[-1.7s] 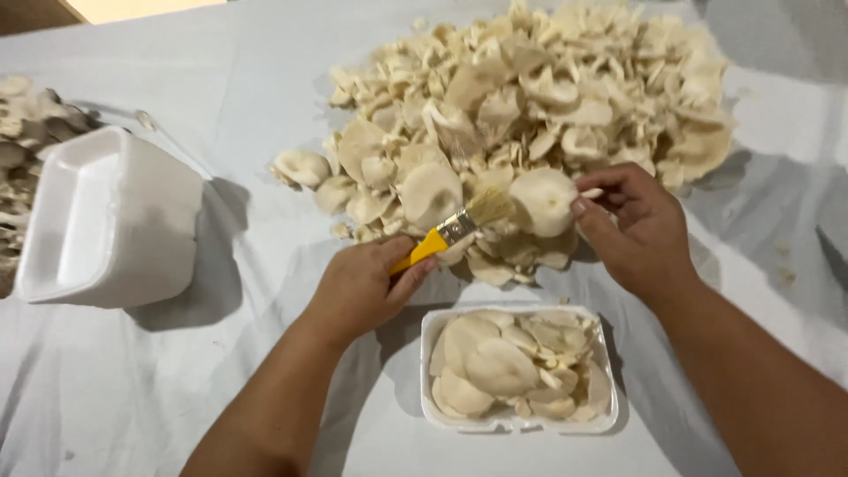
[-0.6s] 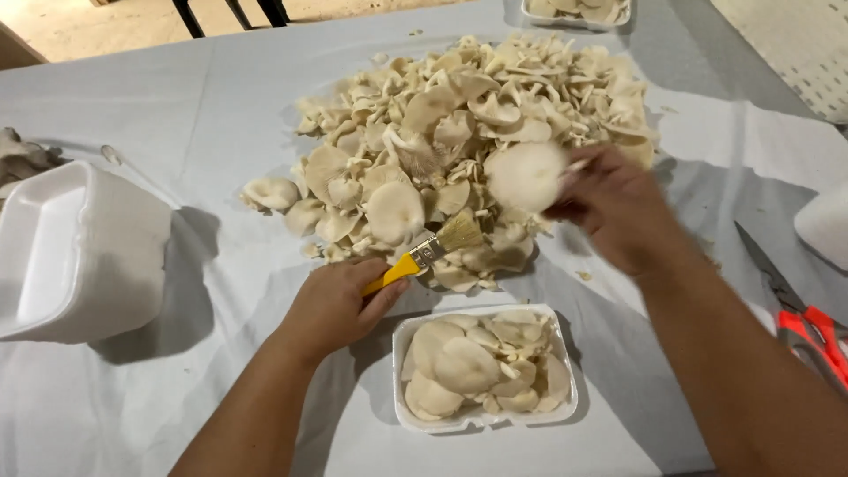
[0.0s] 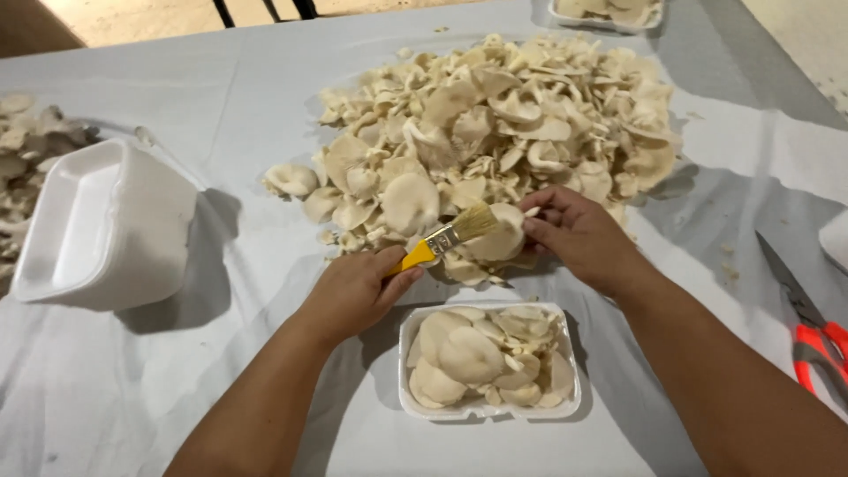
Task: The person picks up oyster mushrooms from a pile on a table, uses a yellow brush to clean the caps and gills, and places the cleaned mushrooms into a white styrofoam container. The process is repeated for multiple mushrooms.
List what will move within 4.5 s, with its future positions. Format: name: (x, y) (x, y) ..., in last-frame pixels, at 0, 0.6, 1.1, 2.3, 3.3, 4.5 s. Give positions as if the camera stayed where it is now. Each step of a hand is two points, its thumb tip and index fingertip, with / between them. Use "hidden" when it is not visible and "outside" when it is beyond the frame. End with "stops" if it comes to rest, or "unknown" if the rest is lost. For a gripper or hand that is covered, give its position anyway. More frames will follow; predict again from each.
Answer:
round white oyster mushroom with thin stem: (496, 232) (496, 228) (531, 195) (519, 219) (501, 238) (518, 228)
left hand: (417, 272)/(402, 275) (418, 280)/(402, 284) (410, 272)/(383, 279) (418, 281)/(405, 285) stops
right hand: (526, 222)/(519, 205) (529, 219)/(523, 205) (567, 192)/(563, 181) (552, 212)/(547, 193) (530, 231)/(523, 213) (553, 216)/(551, 197)

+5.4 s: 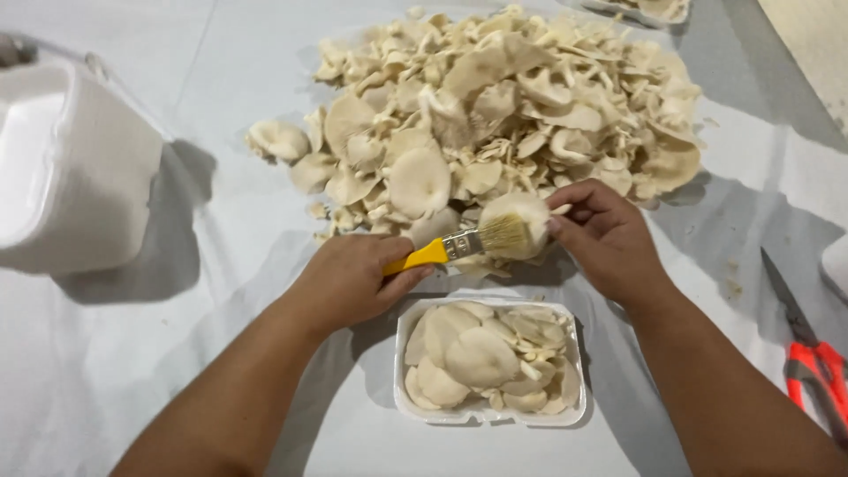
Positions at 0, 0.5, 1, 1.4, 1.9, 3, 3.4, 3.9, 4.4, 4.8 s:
yellow-handled brush: (450, 246) (437, 248) (438, 241) (434, 227) (424, 215) (430, 227) (436, 234) (445, 248) stops
round white oyster mushroom with thin stem: (514, 224) (520, 218) (533, 206) (535, 196) (562, 192) (499, 336) stops
left hand: (426, 271)/(403, 271) (425, 271)/(401, 273) (420, 265)/(403, 267) (415, 255)/(394, 250) (407, 244)/(387, 249) (400, 254)/(381, 251) (404, 259)/(384, 260) (414, 273)/(400, 266) stops
right hand: (550, 221)/(552, 200) (564, 213)/(557, 195) (567, 203)/(565, 184) (568, 213)/(575, 206) (584, 222)/(600, 212) (537, 379)/(511, 324) (547, 251)/(535, 236) (506, 207)/(512, 190) (427, 201)/(436, 157) (447, 221)/(457, 181)

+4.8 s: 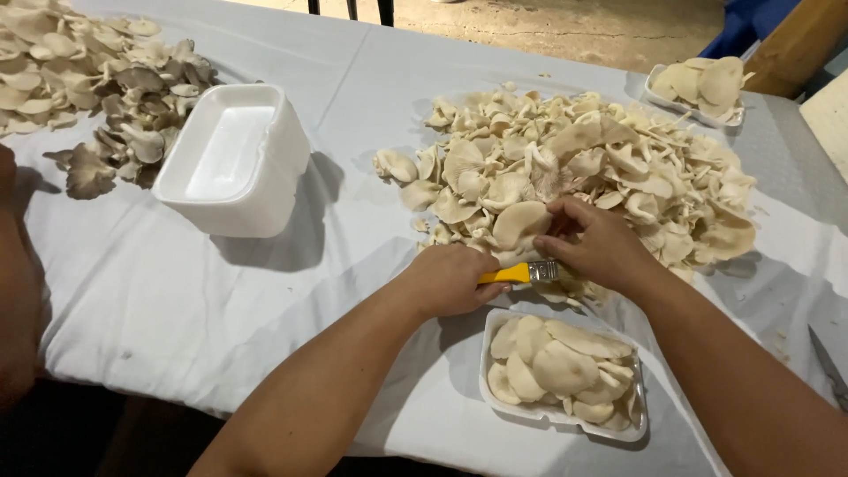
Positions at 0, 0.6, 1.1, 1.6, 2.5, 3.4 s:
yellow-handled brush: (531, 272) (532, 246) (539, 225) (537, 219) (542, 251) (552, 260)
oval cream oyster mushroom: (521, 225) (661, 202) (632, 219) (617, 224) (596, 244) (580, 258)
left hand: (503, 288)/(491, 281) (509, 267)/(491, 268) (519, 251)/(493, 262) (524, 251)/(495, 259) (521, 274)/(489, 280) (533, 282)/(499, 288)
right hand: (536, 250)/(547, 220) (684, 208)/(692, 213) (656, 233)/(663, 232) (634, 250)/(643, 236) (636, 243)/(631, 234) (622, 249)/(613, 243)

